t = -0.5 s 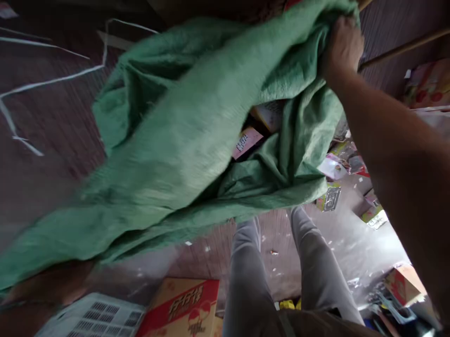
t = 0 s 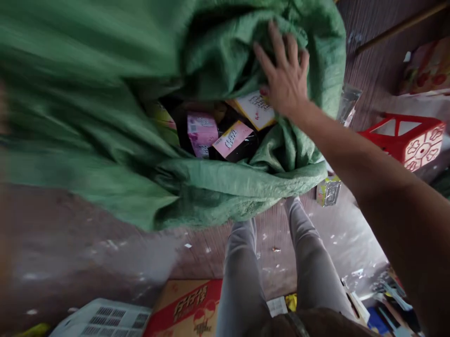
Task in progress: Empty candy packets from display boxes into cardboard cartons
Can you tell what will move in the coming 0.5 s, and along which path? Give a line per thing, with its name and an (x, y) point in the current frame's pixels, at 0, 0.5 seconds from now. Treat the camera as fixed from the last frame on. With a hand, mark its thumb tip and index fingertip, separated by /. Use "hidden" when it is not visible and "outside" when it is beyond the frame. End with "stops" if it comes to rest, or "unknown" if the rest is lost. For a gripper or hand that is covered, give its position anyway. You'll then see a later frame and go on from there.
green woven sack: (197, 122) (231, 128)
right hand: (268, 88)/(260, 42) (287, 144)/(279, 127)

